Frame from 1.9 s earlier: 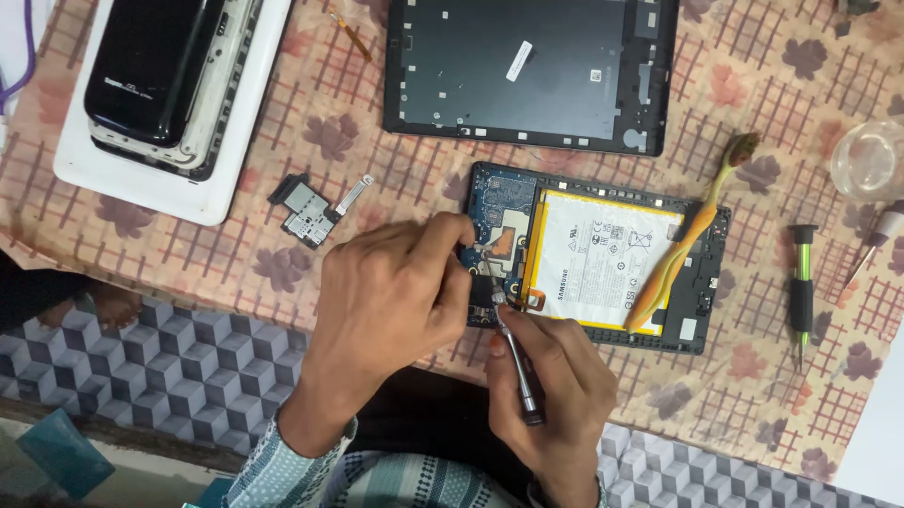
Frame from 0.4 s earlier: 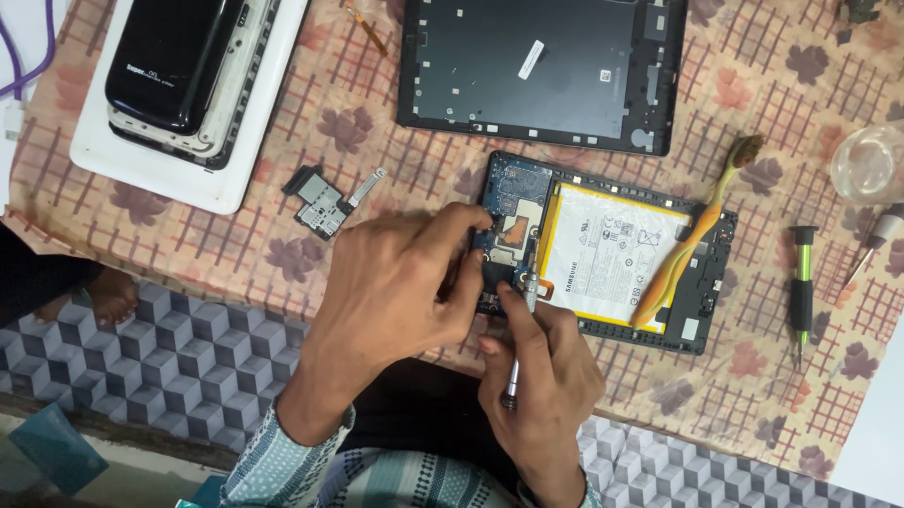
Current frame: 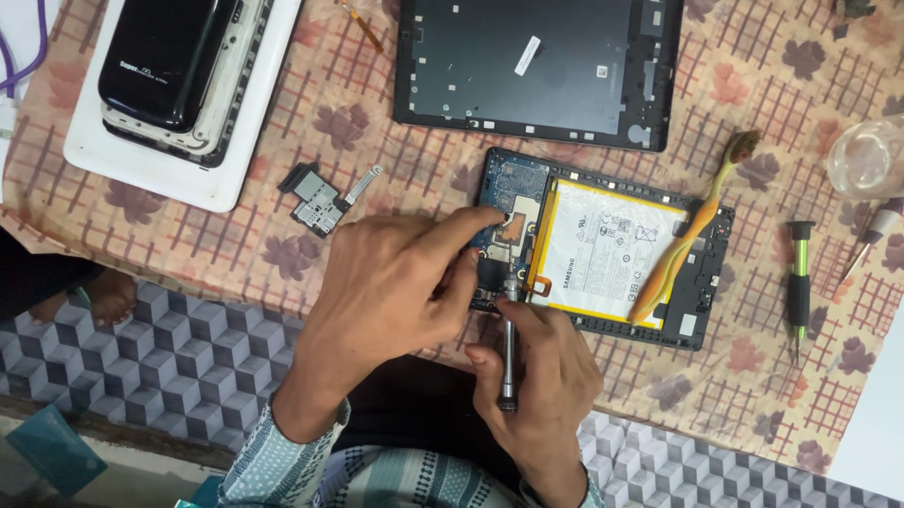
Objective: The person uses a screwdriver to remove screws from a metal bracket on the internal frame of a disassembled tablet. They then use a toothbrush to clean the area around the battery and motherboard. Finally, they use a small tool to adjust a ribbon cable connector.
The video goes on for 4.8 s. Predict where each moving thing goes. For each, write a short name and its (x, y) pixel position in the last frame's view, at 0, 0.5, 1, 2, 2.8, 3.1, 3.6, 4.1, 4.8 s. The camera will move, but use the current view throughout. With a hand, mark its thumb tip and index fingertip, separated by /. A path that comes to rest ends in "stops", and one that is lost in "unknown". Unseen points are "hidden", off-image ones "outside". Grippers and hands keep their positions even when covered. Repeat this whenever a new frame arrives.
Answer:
silver precision screwdriver with black cap: (508, 339) (501, 338) (493, 341) (506, 362) (543, 344) (528, 332) (527, 324) (522, 323) (530, 328)
left hand: (459, 253)/(482, 211) (458, 258)/(489, 210) (468, 258)/(492, 221) (459, 235)/(473, 221) (451, 221)/(456, 180) (461, 230)/(468, 201) (462, 225)/(465, 214) (464, 231)/(463, 224) (467, 235)/(466, 219)
right hand: (469, 333)/(508, 300) (467, 336)/(492, 303) (465, 334)/(482, 309) (477, 352)/(493, 325) (539, 323)/(534, 308) (514, 315)/(523, 297) (511, 310)/(520, 293) (505, 308)/(516, 294) (514, 309)/(520, 299)

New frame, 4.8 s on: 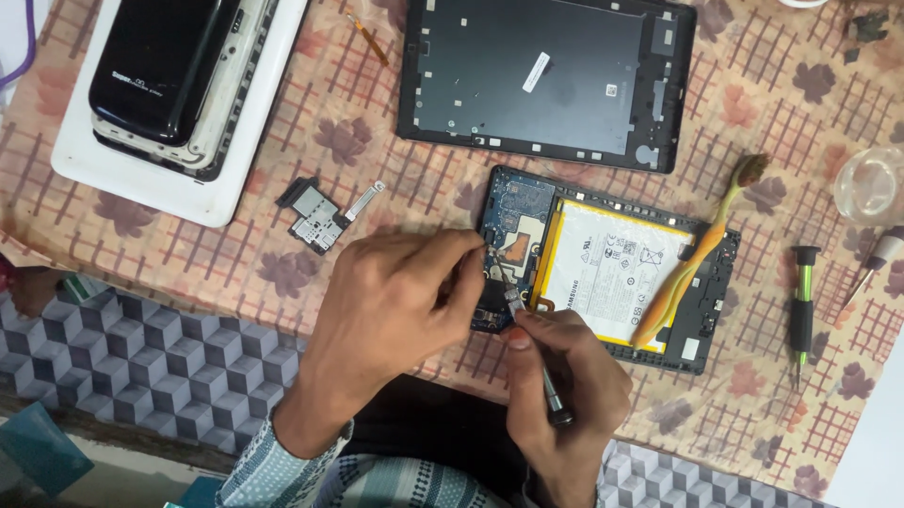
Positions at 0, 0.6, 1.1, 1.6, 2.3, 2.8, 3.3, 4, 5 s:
left hand: (472, 257)/(471, 241) (474, 253)/(470, 245) (475, 253)/(469, 245) (475, 255)/(468, 246) (473, 251)/(474, 227) (479, 245)/(479, 227) (476, 253)/(480, 236) (477, 262)/(477, 247) (484, 245)/(481, 223)

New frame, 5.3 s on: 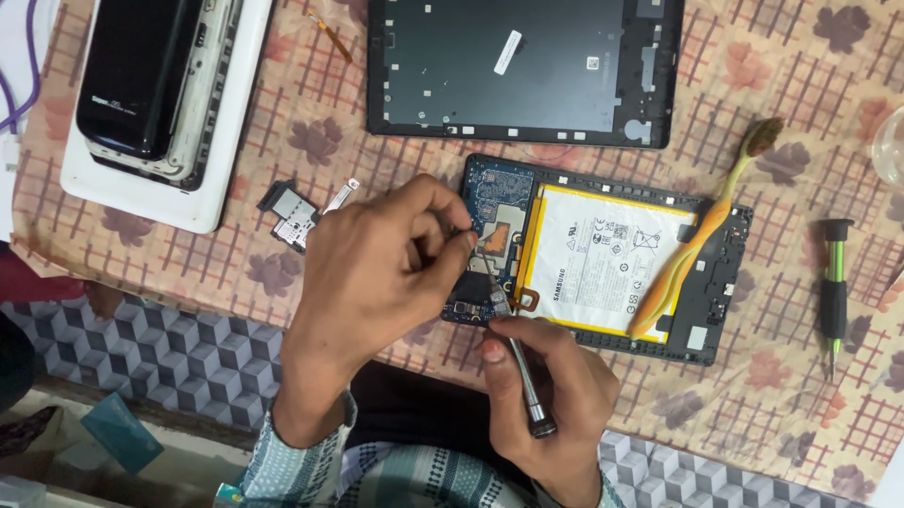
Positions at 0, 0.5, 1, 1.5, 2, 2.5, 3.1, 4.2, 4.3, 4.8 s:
silver precision screwdriver with black cap: (517, 356) (524, 348) (518, 350) (516, 348) (493, 332) (501, 330) (502, 325) (500, 325) (499, 326) (526, 341)
left hand: (454, 240)/(455, 226) (442, 236)/(445, 212) (442, 243)/(454, 228) (433, 230)/(447, 212) (444, 240)/(449, 211) (432, 232)/(448, 209) (433, 231)/(444, 210) (431, 235)/(444, 211) (432, 234)/(444, 210) (445, 234)/(450, 204)
right hand: (496, 340)/(505, 322) (503, 334)/(511, 320) (496, 336)/(506, 322) (493, 335)/(508, 314) (480, 335)/(486, 303) (493, 332)/(482, 302) (494, 329)/(489, 302) (496, 328)/(492, 300) (500, 329)/(492, 302) (526, 345)/(528, 333)

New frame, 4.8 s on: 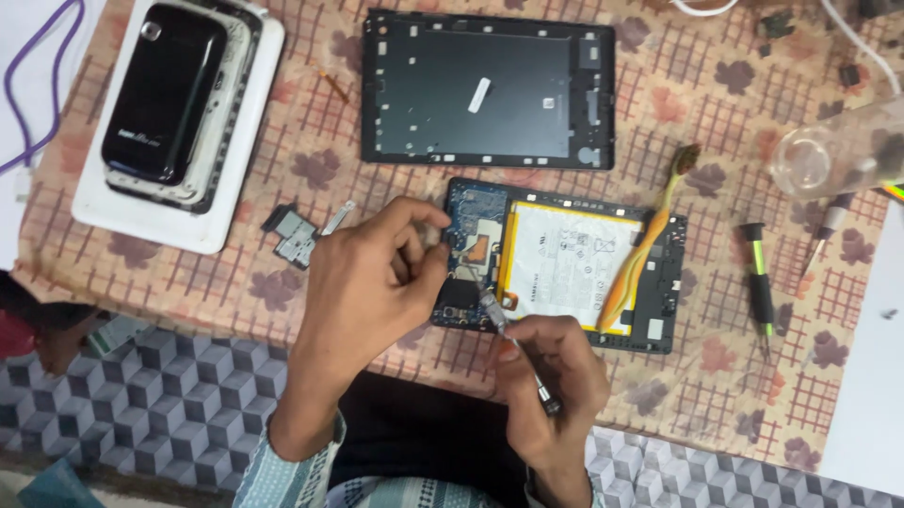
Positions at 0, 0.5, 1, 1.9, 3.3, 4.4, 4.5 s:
silver precision screwdriver with black cap: (513, 341) (516, 359) (518, 360) (530, 340) (512, 318) stops
right hand: (513, 345)/(514, 333) (506, 368)/(509, 356) (506, 359)/(508, 349) (507, 324)/(511, 299) (505, 320)/(506, 301) (512, 310)/(503, 304) (514, 311)/(502, 307)

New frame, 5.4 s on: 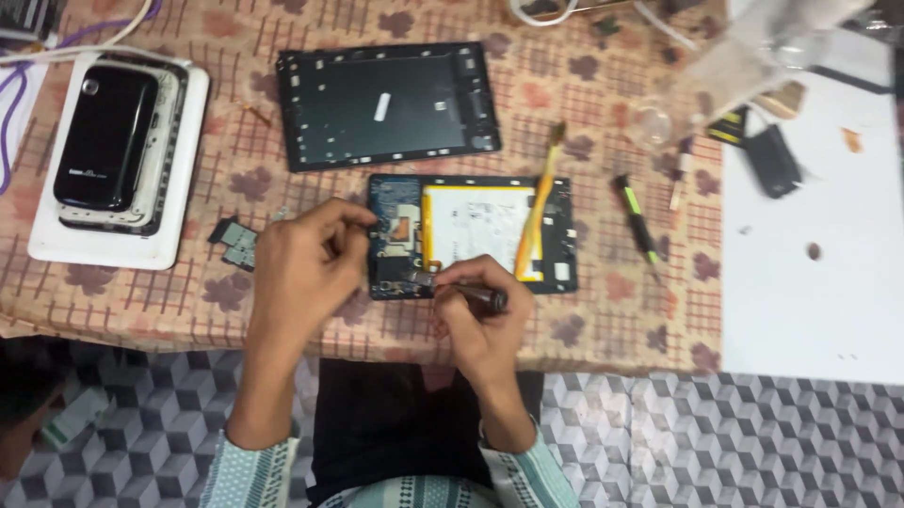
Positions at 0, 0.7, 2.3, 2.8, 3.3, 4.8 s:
silver precision screwdriver with black cap: (455, 288) (473, 296) hidden hidden (575, 407) (481, 267)
left hand: (358, 228)/(371, 218) (323, 252)/(336, 244) unknown
right hand: (449, 289)/(440, 281) (469, 294)/(444, 298) unknown

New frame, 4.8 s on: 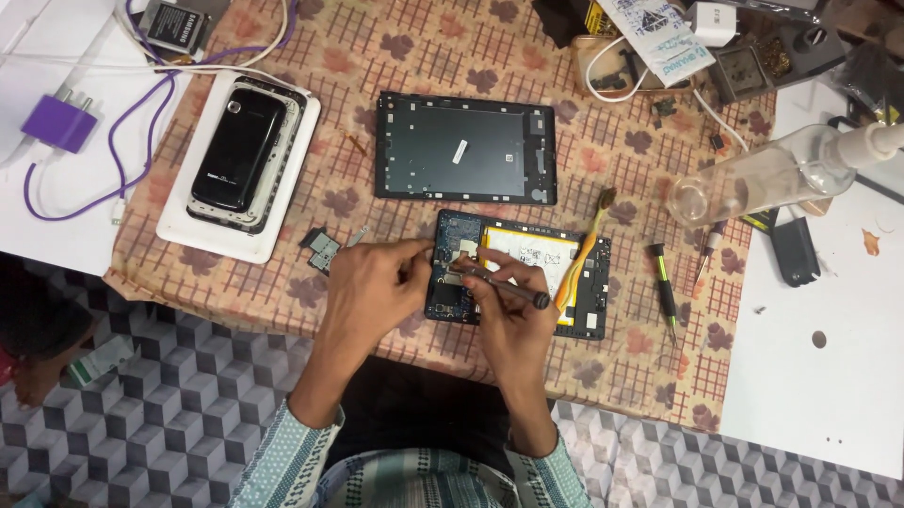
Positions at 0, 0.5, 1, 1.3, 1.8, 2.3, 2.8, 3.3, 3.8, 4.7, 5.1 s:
silver precision screwdriver with black cap: (497, 282) (484, 289) (481, 291) (482, 288) (474, 304) (469, 308) (568, 341) (565, 335) (470, 315) stops
right hand: (474, 278)/(494, 274) (460, 284)/(470, 279) (459, 284)/(466, 280) (461, 280)/(470, 276) (454, 286)/(462, 283) (450, 291)/(458, 283) (549, 313)/(555, 316) (552, 327)/(555, 318) (458, 304)/(460, 286) (467, 296)/(461, 283) (465, 297)/(461, 283)

